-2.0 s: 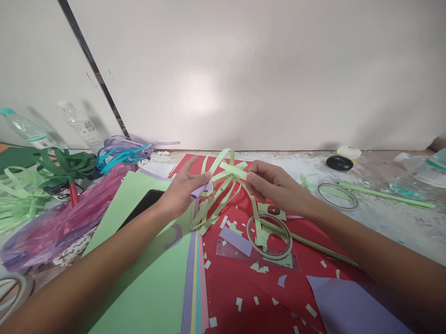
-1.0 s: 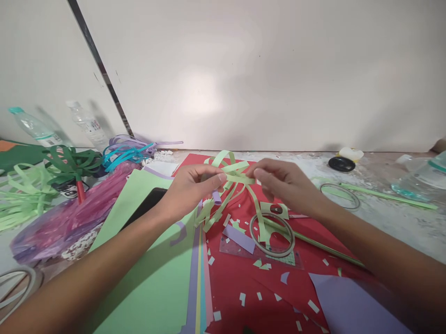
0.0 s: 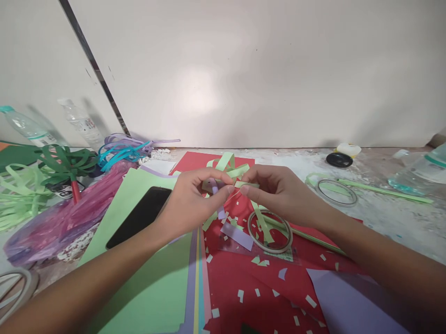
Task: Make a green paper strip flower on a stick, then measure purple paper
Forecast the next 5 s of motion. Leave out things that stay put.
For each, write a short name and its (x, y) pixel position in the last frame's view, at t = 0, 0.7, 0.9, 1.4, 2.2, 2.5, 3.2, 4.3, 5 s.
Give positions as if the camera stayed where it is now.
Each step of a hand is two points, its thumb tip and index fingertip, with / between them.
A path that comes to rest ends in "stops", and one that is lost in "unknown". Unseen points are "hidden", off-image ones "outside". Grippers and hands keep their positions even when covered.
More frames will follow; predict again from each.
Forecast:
left hand: (233, 187)/(231, 187) (233, 190)/(242, 185) (232, 191)/(242, 187) (233, 190)/(240, 189) (231, 190)/(237, 193) (222, 185)/(236, 175) (231, 183)/(222, 156) (233, 189)/(229, 164) (226, 188)/(225, 166)
right hand: (240, 188)/(242, 195) (240, 192)/(237, 199) (240, 191)/(236, 199) (239, 192)/(237, 200) (239, 193)/(238, 201) (241, 195)/(241, 205) (236, 192)/(237, 203) (237, 195)/(239, 207) (252, 186)/(243, 188)

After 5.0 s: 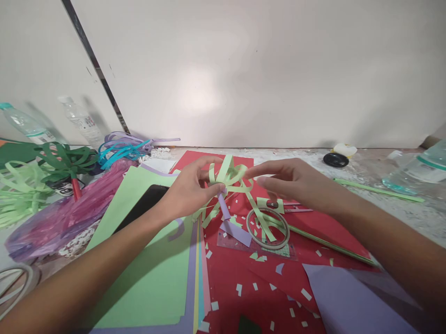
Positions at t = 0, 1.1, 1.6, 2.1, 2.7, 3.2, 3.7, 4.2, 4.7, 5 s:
green paper strip flower with purple tube: (229, 186) (228, 186) (228, 186) (228, 186) (230, 165) (218, 168) (228, 171) (239, 170) stops
pink-handled scissors: (282, 205) (166, 162) hidden hidden hidden hidden hidden hidden hidden hidden
left hand: (227, 186)/(225, 164) (178, 182)/(176, 193) unknown
right hand: (252, 184)/(243, 186) (191, 170)/(188, 167) (293, 197)/(282, 194) (243, 207)/(236, 200) (252, 153)/(246, 157) (229, 183)/(227, 181) (240, 171)/(253, 176) (256, 162)/(265, 175) (254, 164)/(261, 176) (256, 167)/(258, 176)

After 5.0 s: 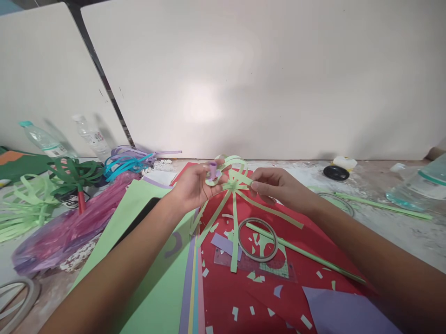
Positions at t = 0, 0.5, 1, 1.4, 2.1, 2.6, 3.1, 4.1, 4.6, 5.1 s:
green paper strip flower with purple tube: (232, 185) (234, 186) (236, 190) (237, 191) (232, 190) (232, 193) stops
left hand: (215, 173)/(222, 165) (230, 170)/(229, 184) (244, 182)/(244, 186) (245, 183)/(245, 190) (241, 183)/(244, 182) (243, 186)/(246, 185) (244, 189)/(248, 191) (237, 181)/(242, 188) (230, 183)/(237, 161) (238, 181)/(238, 169)
right hand: (250, 185)/(253, 193) (248, 182)/(254, 191) (244, 189)/(245, 194) (245, 190)/(243, 193) (246, 187)/(241, 192) (247, 189)/(243, 195) (249, 193)/(244, 198) (254, 190)/(253, 198) (240, 197)/(236, 206) (243, 188)/(236, 193)

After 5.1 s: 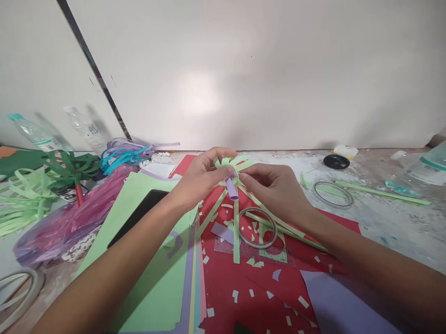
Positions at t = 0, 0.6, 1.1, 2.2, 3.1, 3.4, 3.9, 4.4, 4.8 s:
green paper strip flower with purple tube: (234, 182) (234, 183) (233, 184) (233, 186) (226, 178) (226, 178) (230, 176) (232, 181) (237, 185)
left hand: (236, 169)/(237, 157) (238, 172)/(239, 161) (238, 174)/(239, 159) (238, 183)/(240, 167) (214, 161)/(212, 146) (210, 154)/(209, 145) (208, 164)/(218, 139) (232, 157)/(231, 159) (233, 166)/(230, 168)
right hand: (242, 177)/(235, 182) (242, 178)/(237, 185) (240, 181)/(238, 190) (239, 183)/(238, 195) (255, 191)/(258, 184) (256, 198)/(259, 194) (249, 178)/(246, 175) (254, 170)/(248, 170) (250, 168)/(256, 183)

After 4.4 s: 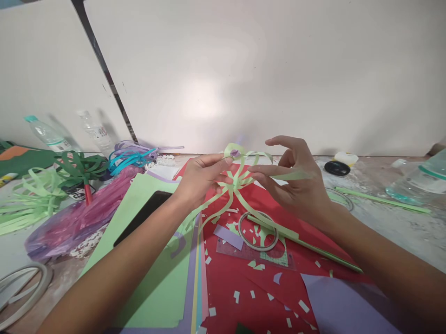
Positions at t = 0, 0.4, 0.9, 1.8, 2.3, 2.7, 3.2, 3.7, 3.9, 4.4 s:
green paper strip flower with purple tube: (235, 184) (240, 188) (239, 185) (244, 200) (244, 201) stops
left hand: (236, 161)/(235, 163) (236, 169)/(233, 172) (240, 179)/(230, 170) (236, 169)/(244, 157) (243, 172)/(249, 170) (245, 175)/(251, 170) (246, 176)/(251, 177) stops
right hand: (256, 174)/(251, 174) (252, 172)/(258, 187) (249, 182)/(251, 191) (250, 174)/(254, 196) (249, 176)/(250, 188) (251, 177)/(247, 180) (252, 183)/(247, 188) stops

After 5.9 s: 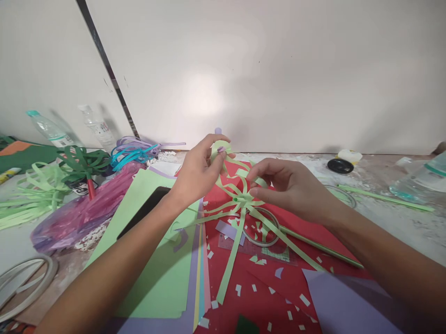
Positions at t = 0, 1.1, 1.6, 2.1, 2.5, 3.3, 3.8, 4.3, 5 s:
green paper strip flower with purple tube: (242, 196) (240, 194) (236, 197) (247, 221) (254, 209) (252, 212) (251, 212) (252, 214) (251, 206)
left hand: (230, 153)/(232, 143) (220, 154)/(228, 145) (222, 150)/(229, 132) (209, 146)/(215, 141) (235, 171)/(229, 172) (234, 173)/(231, 176) (239, 172)/(243, 174) (254, 185)/(266, 160) (246, 173)/(250, 146)
right hand: (249, 189)/(249, 185) (273, 177)/(279, 159) (275, 156)/(262, 159) (291, 156)/(298, 167) (251, 178)/(251, 185) (255, 176)/(264, 179) (254, 177)/(259, 190) (252, 195)/(271, 209) (248, 178)/(259, 185)

